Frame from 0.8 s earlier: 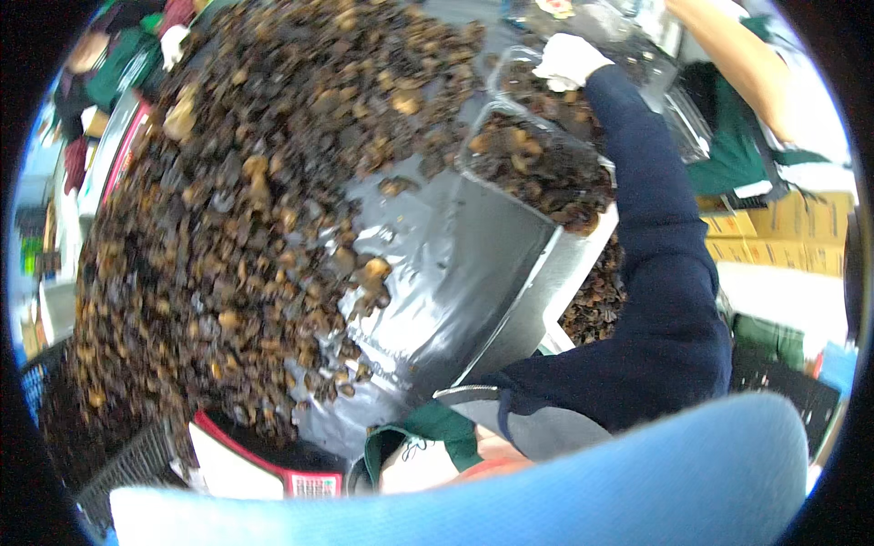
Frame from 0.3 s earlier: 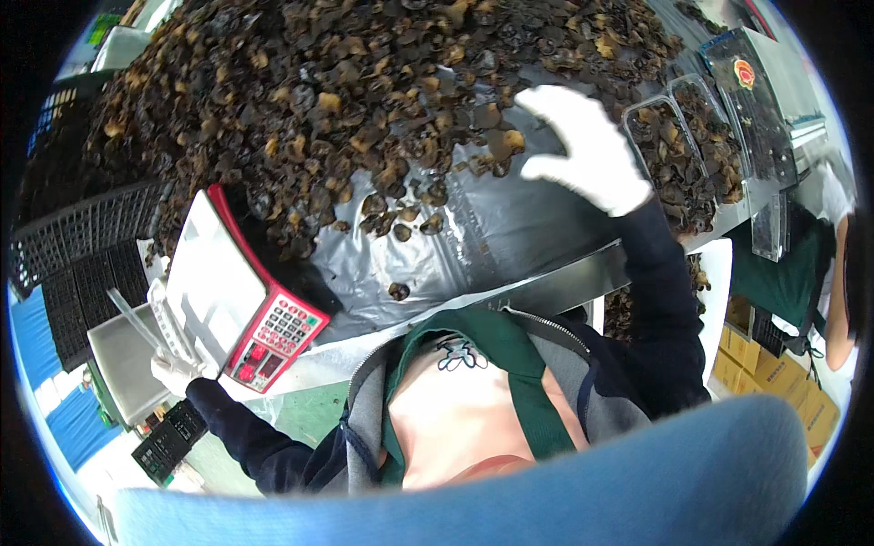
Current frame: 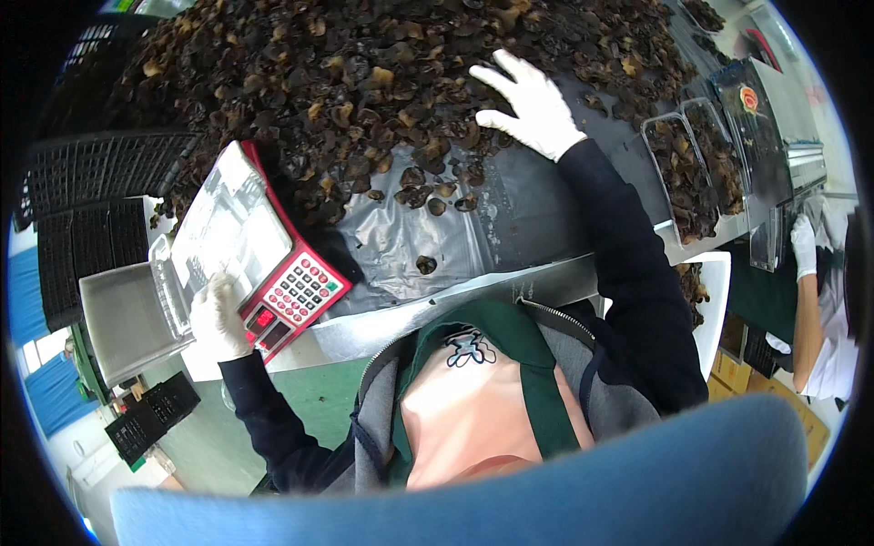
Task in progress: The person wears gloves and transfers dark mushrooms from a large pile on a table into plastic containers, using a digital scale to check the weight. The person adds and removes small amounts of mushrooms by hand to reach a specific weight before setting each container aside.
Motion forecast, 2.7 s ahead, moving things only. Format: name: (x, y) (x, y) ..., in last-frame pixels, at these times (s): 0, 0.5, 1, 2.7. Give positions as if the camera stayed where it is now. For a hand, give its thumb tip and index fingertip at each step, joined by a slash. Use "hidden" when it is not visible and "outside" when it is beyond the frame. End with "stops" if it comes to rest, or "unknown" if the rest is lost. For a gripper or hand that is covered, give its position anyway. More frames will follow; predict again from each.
clear plastic container: (232, 229) (246, 218) (243, 223) (251, 206)
handful of dark mushrooms: hidden hidden (388, 78) (248, 209)
left hand: (212, 288)/(213, 280) (239, 281)/(239, 270) (255, 285)/(240, 267) (218, 246)/(182, 223)
right hand: (478, 124)/(474, 75) (398, 102)/(390, 63) (366, 70)/(373, 64) (395, 137)/(366, 87)

